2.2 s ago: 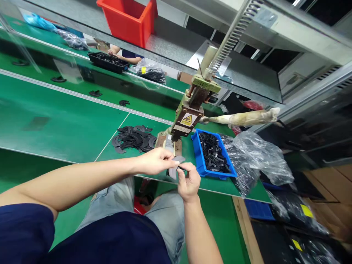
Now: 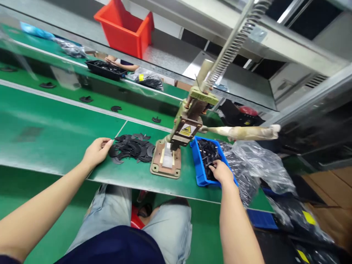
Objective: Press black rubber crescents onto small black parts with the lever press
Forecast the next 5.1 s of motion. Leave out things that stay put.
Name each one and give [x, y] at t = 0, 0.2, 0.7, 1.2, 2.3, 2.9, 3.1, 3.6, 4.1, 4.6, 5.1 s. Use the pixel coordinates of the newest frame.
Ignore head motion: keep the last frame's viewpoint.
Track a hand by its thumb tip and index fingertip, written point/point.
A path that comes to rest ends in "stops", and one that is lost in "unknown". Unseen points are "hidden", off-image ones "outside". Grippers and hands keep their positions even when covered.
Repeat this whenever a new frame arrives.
tape-wrapped press lever: [245, 133] [245, 133] [245, 133] [245, 133] [245, 133] [247, 132] [238, 147] [206, 162] stops
small black part: hidden [212, 165] [220, 162] [174, 179] [170, 176] [167, 152] [168, 152] hidden hidden hidden hidden
black rubber crescent: hidden hidden hidden hidden hidden hidden hidden hidden [148, 133] [157, 138] [167, 149]
left hand: [112, 142]/[110, 142] [112, 142]/[111, 142] [108, 139]/[107, 140] [170, 186]/[171, 176] [166, 180]/[166, 173] [165, 153]/[167, 154] [165, 153]/[168, 154] [157, 142]/[159, 141] [146, 138]/[148, 135] [158, 135]/[152, 136] [168, 152]/[161, 148]
right hand: [209, 166]/[211, 164] [212, 165]/[212, 166] [219, 161]/[220, 159] [185, 178]/[185, 176] [180, 178]/[181, 170] [232, 128]/[228, 122] [225, 144]/[224, 154] [200, 172]/[199, 178] stops

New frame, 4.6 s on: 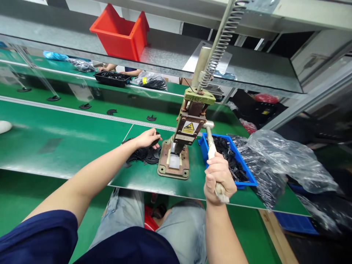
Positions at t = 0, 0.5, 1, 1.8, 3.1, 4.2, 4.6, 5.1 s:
black rubber crescent: [159, 139] [170, 149] [171, 153] stops
black rubber crescent: hidden hidden hidden hidden [150, 136] [168, 147] [168, 148] [168, 151]
left hand: [163, 136]/[156, 137] [174, 152]/[167, 148] [176, 154]/[170, 150] [175, 155]/[174, 151] [144, 139]/[150, 136] [171, 150]/[166, 150] [173, 151]/[166, 151] [172, 152]/[166, 151]

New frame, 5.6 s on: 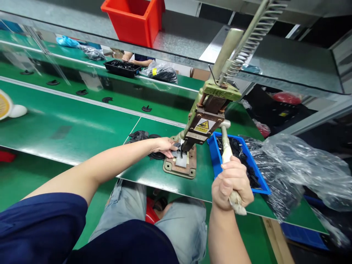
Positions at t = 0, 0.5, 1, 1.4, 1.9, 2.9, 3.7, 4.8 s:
tape-wrapped press lever: [229, 165] [290, 129] [298, 130] stops
small black part: hidden [171, 153] [170, 185] [175, 194] [193, 204] [167, 161] [161, 113] [161, 113]
black rubber crescent: [181, 151] [178, 153] [174, 175] [176, 183] [188, 188] [167, 161] [160, 115] [160, 115]
black rubber crescent: [176, 150] [166, 153] [156, 178] [166, 193] [182, 197] [164, 161] [160, 114] [160, 114]
left hand: [180, 151]/[177, 150] [178, 151]/[169, 151] [172, 169]/[166, 166] [183, 175]/[167, 176] [187, 181]/[184, 177] [172, 161]/[171, 161] [135, 126]/[135, 124] [147, 155]/[145, 141]
right hand: [225, 181]/[221, 187] [236, 147]/[267, 130] [178, 176]/[177, 171] [181, 184]/[179, 179] [194, 187]/[193, 183] [192, 184]/[193, 176] [198, 180]/[197, 176] [232, 164]/[232, 161]

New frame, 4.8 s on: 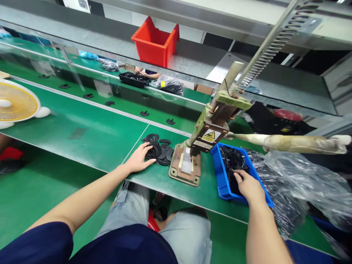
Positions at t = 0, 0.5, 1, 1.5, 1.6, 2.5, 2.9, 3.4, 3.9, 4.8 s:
tape-wrapped press lever: [289, 143] [289, 143] [289, 143] [289, 143] [289, 143] [287, 144] [296, 146] [252, 173] [235, 173] [236, 172]
small black part: hidden [234, 177] [224, 179] [192, 194] [192, 194] [184, 159] [187, 158] [186, 158] hidden hidden
black rubber crescent: hidden hidden hidden hidden hidden hidden hidden hidden [171, 139] [185, 152]
left hand: [154, 160]/[153, 147] [151, 158]/[150, 148] [160, 163]/[160, 155] [187, 198]/[193, 191] [187, 198]/[192, 191] [181, 158]/[182, 158] [183, 159]/[185, 160] [182, 160]/[186, 160] [170, 141]/[172, 139] [182, 151]/[178, 153]
right hand: [235, 174]/[234, 172] [233, 179]/[232, 175] [227, 185]/[225, 178] [194, 200]/[193, 193] [194, 200]/[192, 193] [255, 163]/[278, 129] [263, 147]/[275, 119] [243, 178]/[241, 187] [226, 185]/[225, 191] [226, 186]/[226, 192]

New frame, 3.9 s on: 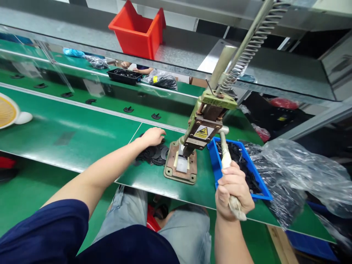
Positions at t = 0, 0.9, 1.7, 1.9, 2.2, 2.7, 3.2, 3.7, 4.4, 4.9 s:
black rubber crescent: [163, 137] [176, 150] [180, 156] stops
black rubber crescent: hidden hidden hidden hidden hidden [148, 135] [149, 128] [171, 155] [176, 152] [177, 151]
left hand: [164, 138]/[166, 136] [177, 148]/[172, 151] [184, 157]/[182, 155] [180, 156]/[180, 155] [147, 133]/[145, 132] [148, 140]/[145, 136] [151, 131]/[148, 133] [178, 154]/[170, 152] [181, 154]/[175, 153] [180, 158]/[175, 154]

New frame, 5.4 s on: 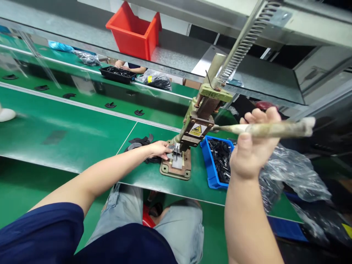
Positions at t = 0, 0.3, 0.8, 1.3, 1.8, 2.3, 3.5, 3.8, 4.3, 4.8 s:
small black part: [177, 153] [180, 167] [187, 186] [186, 183] [192, 196] [161, 138] [164, 120] stops
black rubber crescent: [177, 153] [179, 166] [185, 183] [184, 178] [183, 191] [159, 139] [164, 122] stops
black rubber crescent: [172, 150] [172, 162] [177, 179] [181, 184] [184, 192] [159, 138] [164, 121] stops
small black part: hidden hidden hidden hidden hidden hidden hidden [229, 165] [198, 182] [183, 190]
left hand: [176, 152]/[169, 151] [178, 163]/[171, 162] [184, 179]/[176, 177] [185, 179]/[174, 179] [186, 182]/[173, 181] [163, 140]/[160, 141] [147, 156]/[143, 142] [145, 154]/[140, 142] [173, 181]/[176, 170] [179, 193]/[183, 189]
right hand: [245, 139]/[259, 123] [181, 171]/[184, 166] [180, 180]/[180, 180] [182, 186]/[180, 179] [187, 192]/[184, 188] [198, 197]/[196, 191] [225, 169]/[223, 166] [228, 165]/[228, 163] [201, 186]/[200, 180] [187, 195]/[187, 191]

